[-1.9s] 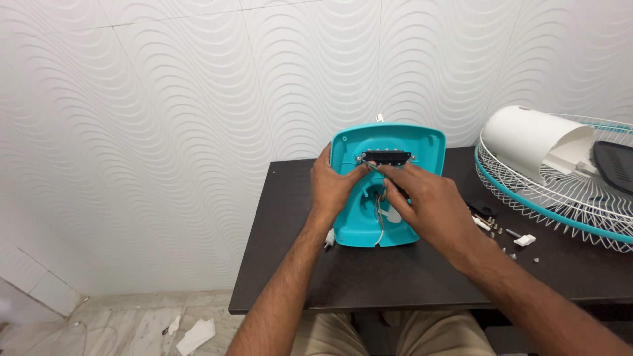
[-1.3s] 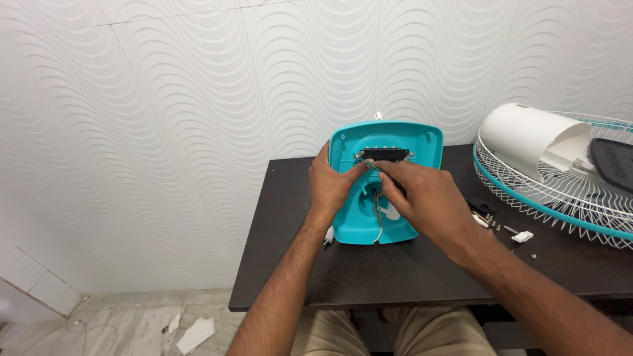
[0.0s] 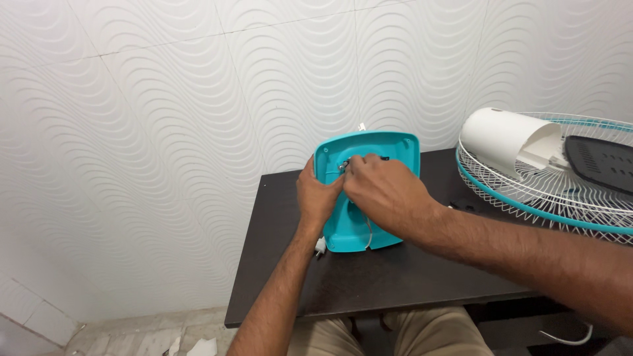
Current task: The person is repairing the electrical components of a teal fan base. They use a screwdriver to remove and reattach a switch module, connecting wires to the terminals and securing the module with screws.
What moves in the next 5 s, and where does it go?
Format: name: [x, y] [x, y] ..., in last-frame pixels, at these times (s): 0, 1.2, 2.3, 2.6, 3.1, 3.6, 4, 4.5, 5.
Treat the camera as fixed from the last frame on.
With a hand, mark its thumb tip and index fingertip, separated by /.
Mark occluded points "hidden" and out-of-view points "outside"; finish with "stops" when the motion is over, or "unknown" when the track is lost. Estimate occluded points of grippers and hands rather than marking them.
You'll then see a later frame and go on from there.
green-handled screwdriver: [348, 169] [345, 174] [345, 173] [344, 173] [346, 171] [352, 174] [357, 176] [415, 213] [429, 181]
left hand: [350, 170]/[334, 155] [352, 170]/[334, 157] [351, 173]/[330, 155] [351, 173]/[330, 156] [351, 171]/[330, 156] [346, 171]/[328, 156] [351, 171]/[332, 155] [373, 176]/[331, 127] [381, 171]/[376, 132]
right hand: [375, 194]/[368, 178] [366, 202]/[346, 172] [365, 194]/[349, 172] [362, 191]/[355, 176] [371, 188]/[354, 165] [365, 198]/[352, 172] [359, 176]/[349, 174] [407, 213]/[409, 202] [423, 185]/[420, 169]

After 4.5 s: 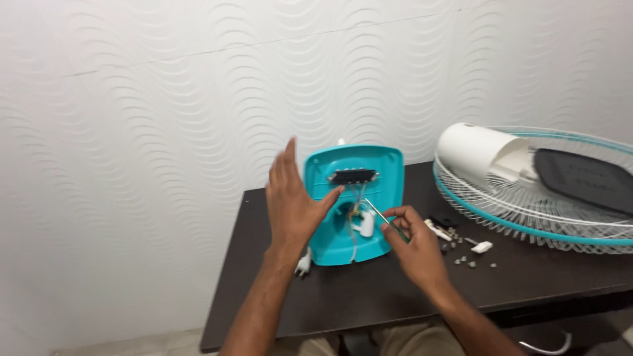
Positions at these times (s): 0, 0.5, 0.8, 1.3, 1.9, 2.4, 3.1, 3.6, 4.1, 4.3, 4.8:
green-handled screwdriver: [390, 222] [402, 191] [392, 179] [377, 177] [383, 176] [371, 177] [374, 175] [376, 173] [375, 175] [366, 173] [374, 172]
left hand: [348, 187]/[305, 139] [357, 182]/[351, 143] stops
right hand: [382, 223]/[384, 211] [397, 195]/[394, 179] [390, 188]/[388, 173] [386, 195]/[378, 175] [382, 175]/[389, 169] [397, 199]/[378, 173] [385, 192]/[379, 173] [377, 172]/[381, 173] [378, 186]/[376, 169] [388, 196]/[375, 175] [380, 175]/[372, 173]

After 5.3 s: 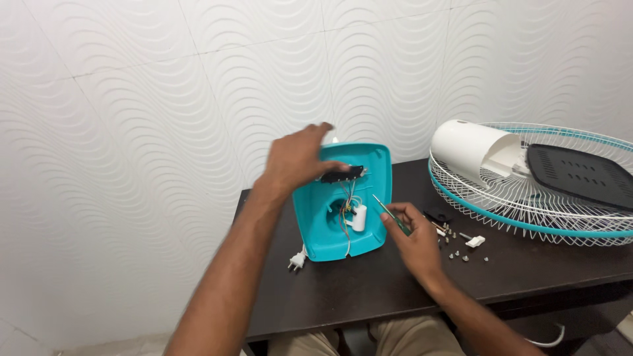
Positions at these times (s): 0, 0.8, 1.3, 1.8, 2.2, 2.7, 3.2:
green-handled screwdriver: [393, 217] [398, 217] [389, 226] [384, 226] [379, 214] [377, 213] [388, 207]
left hand: [344, 172]/[326, 127] [323, 177]/[299, 141] [342, 235]/[339, 232] [343, 233]/[339, 228] [343, 234]/[341, 226] [342, 235]/[341, 227] [309, 217]/[289, 207]
right hand: [384, 213]/[386, 208] [393, 217]/[393, 228] [377, 227]/[383, 229] [369, 229]/[379, 210] [357, 221]/[373, 204] [357, 221]/[374, 208] [370, 209]/[372, 200]

